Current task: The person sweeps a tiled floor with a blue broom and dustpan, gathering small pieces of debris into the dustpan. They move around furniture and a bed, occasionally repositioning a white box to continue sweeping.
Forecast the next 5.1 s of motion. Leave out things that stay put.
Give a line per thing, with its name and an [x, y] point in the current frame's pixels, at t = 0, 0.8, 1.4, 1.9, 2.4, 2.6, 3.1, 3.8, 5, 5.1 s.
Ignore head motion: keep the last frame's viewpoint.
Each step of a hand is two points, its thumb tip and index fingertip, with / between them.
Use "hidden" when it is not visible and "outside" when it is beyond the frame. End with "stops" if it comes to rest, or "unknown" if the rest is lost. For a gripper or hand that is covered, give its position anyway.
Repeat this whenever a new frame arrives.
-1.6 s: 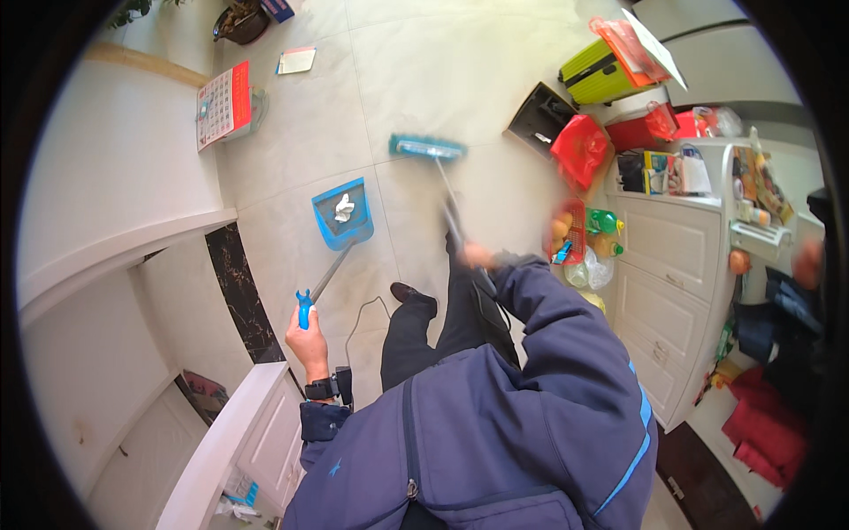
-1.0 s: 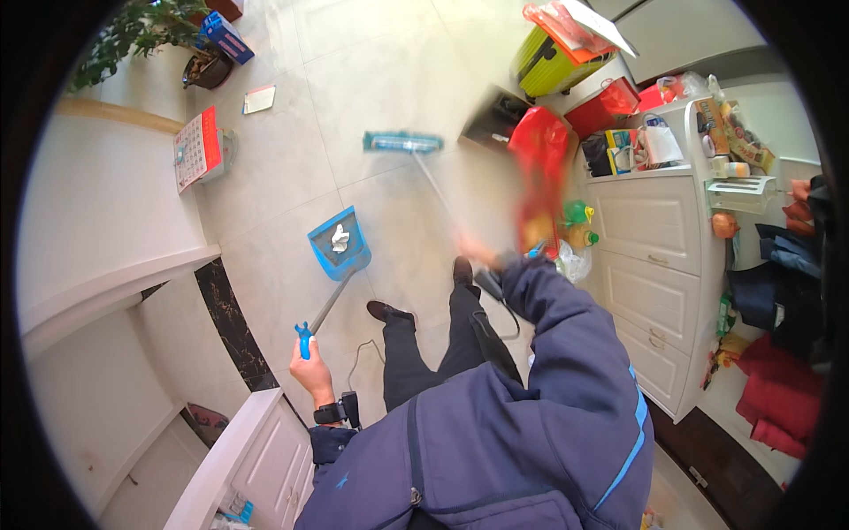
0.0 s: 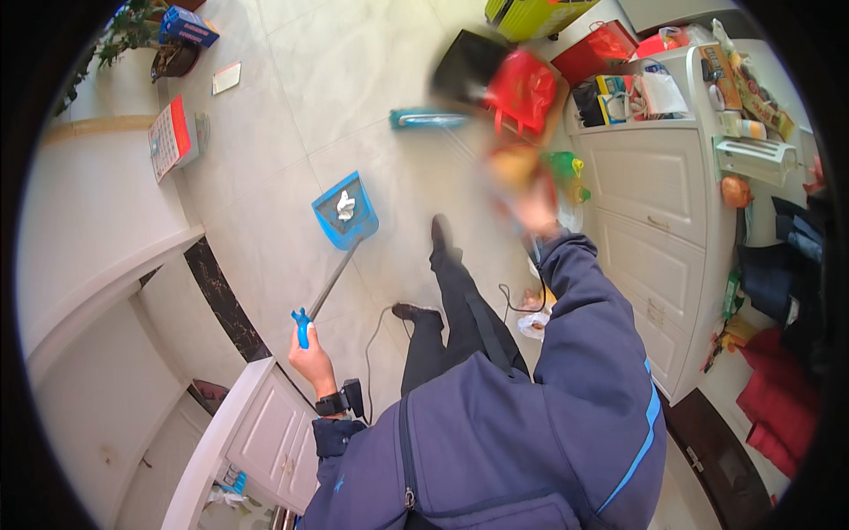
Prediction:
blue broom: [444, 126] [349, 261] [334, 232] [280, 275] [313, 288] [312, 316] [207, 316] [259, 311] [251, 319] [265, 315]
blue long-handled dustpan: [346, 219] [308, 331] [305, 340] [301, 366] [289, 385] [279, 394] [250, 392] [243, 387] [249, 404] [251, 408]
crumpled white tissue: [345, 205] [303, 321] [298, 332] [293, 361] [281, 381] [271, 391] [244, 389] [238, 385] [244, 403] [246, 406]
left hand: [310, 325]/[305, 324] [312, 395]/[307, 392] [321, 403]/[318, 401] [329, 421]/[328, 420] [321, 426]/[321, 426] [309, 426]/[310, 426] [281, 423]/[282, 421] [271, 419]/[272, 418] [278, 440]/[281, 439] [279, 441]/[282, 439]
right hand: [505, 201]/[506, 210] [411, 309]/[415, 317] [400, 282]/[406, 282] [361, 285]/[365, 286] [395, 284]/[400, 279] [375, 311]/[383, 312] [260, 314]/[266, 313] [291, 289]/[300, 288] [286, 292]/[290, 287] [302, 292]/[307, 285]

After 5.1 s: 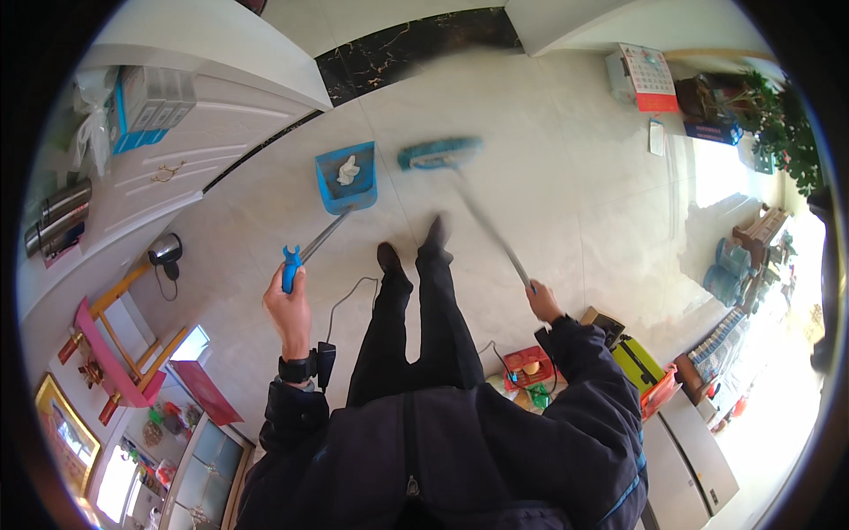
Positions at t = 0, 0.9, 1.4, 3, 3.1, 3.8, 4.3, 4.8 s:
blue broom: [458, 175] [593, 123] [555, 103] [403, 183] [410, 192] [381, 240] [287, 185] [446, 260]
blue long-handled dustpan: [348, 184] [437, 142] [449, 135] [326, 296] [329, 300] [323, 344] [286, 322] [329, 325]
crumpled white tissue: [348, 170] [442, 128] [453, 122] [324, 284] [327, 288] [317, 336] [281, 313] [328, 316]
left hand: [299, 268]/[294, 263] [353, 221]/[343, 222] [370, 217]/[359, 212] [294, 361]/[287, 354] [298, 365]/[290, 358] [313, 396]/[306, 390] [290, 396]/[283, 390] [307, 389]/[300, 383]
right hand: [526, 288]/[528, 289] [594, 195]/[590, 200] [512, 167]/[516, 168] [457, 253]/[461, 253] [469, 267]/[473, 268] [486, 342]/[486, 337] [358, 230]/[363, 229] [526, 346]/[528, 342]

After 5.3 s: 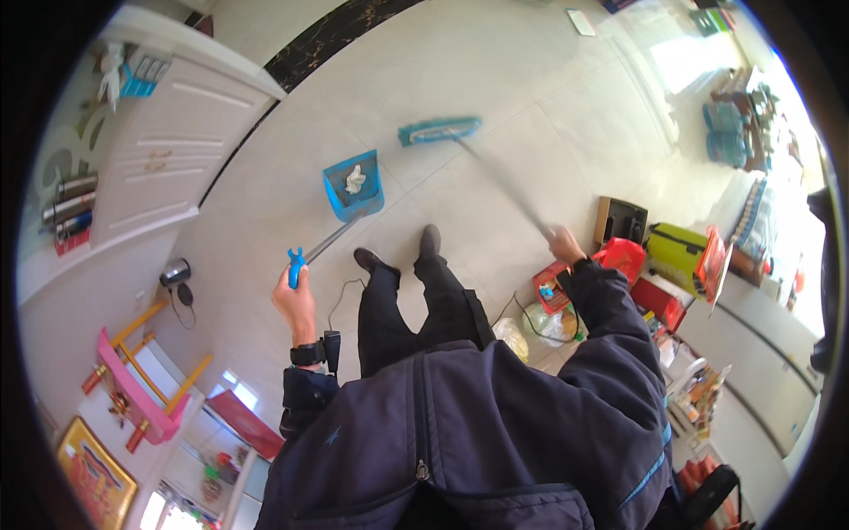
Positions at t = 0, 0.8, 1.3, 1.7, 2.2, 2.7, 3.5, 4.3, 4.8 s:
blue broom: [460, 143] [458, 194] [453, 195] [445, 205] [428, 219] [439, 189] [393, 209] [415, 193] [372, 193]
blue long-handled dustpan: [354, 192] [362, 219] [364, 222] [352, 228] [341, 221] [355, 209] [368, 209] [362, 221] [346, 222]
crumpled white tissue: [354, 180] [366, 208] [370, 214] [356, 223] [347, 215] [360, 204] hidden [364, 217] [346, 215]
left hand: [301, 267]/[299, 269] [308, 265]/[302, 255] [317, 253]/[316, 237] [317, 251]/[318, 241] [309, 249]/[312, 237] [331, 239]/[334, 226] [375, 218]/[370, 213] [353, 227]/[350, 219] [323, 248]/[320, 240]
right hand: [543, 230]/[541, 229] [480, 293]/[474, 295] [405, 264]/[400, 260] [428, 282]/[420, 289] [391, 228]/[396, 235] [403, 256]/[410, 263] [414, 316]/[419, 324] [404, 294]/[408, 294] [421, 310]/[426, 315]

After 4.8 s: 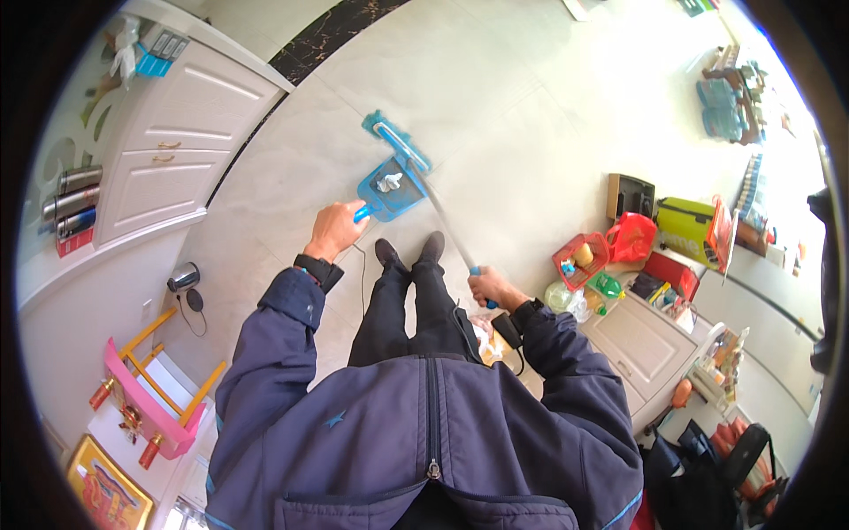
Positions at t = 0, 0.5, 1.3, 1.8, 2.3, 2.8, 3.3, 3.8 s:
blue broom: [411, 164] [421, 90] [408, 235] [394, 301] [386, 371] [380, 356] [304, 372] [315, 309]
blue long-handled dustpan: [390, 189] [373, 193] [324, 305] [312, 366] [314, 405] [297, 407] [260, 405] [251, 403]
crumpled white tissue: [390, 183] [369, 184] [319, 298] [308, 360] [311, 400] [294, 402] [256, 401] [246, 399]
left hand: [366, 217]/[362, 210] [339, 271]/[332, 256] [295, 343]/[289, 330] [282, 383]/[276, 372] [274, 421]/[268, 412] [266, 428]/[261, 420] [247, 429]/[243, 422] [239, 433]/[234, 426]
right hand: [467, 280]/[473, 284] [437, 151]/[442, 157] [432, 323]/[439, 331] [417, 374]/[420, 371] [406, 428]/[409, 437] [369, 416]/[371, 414] [341, 421]/[345, 433] [353, 366]/[357, 360]

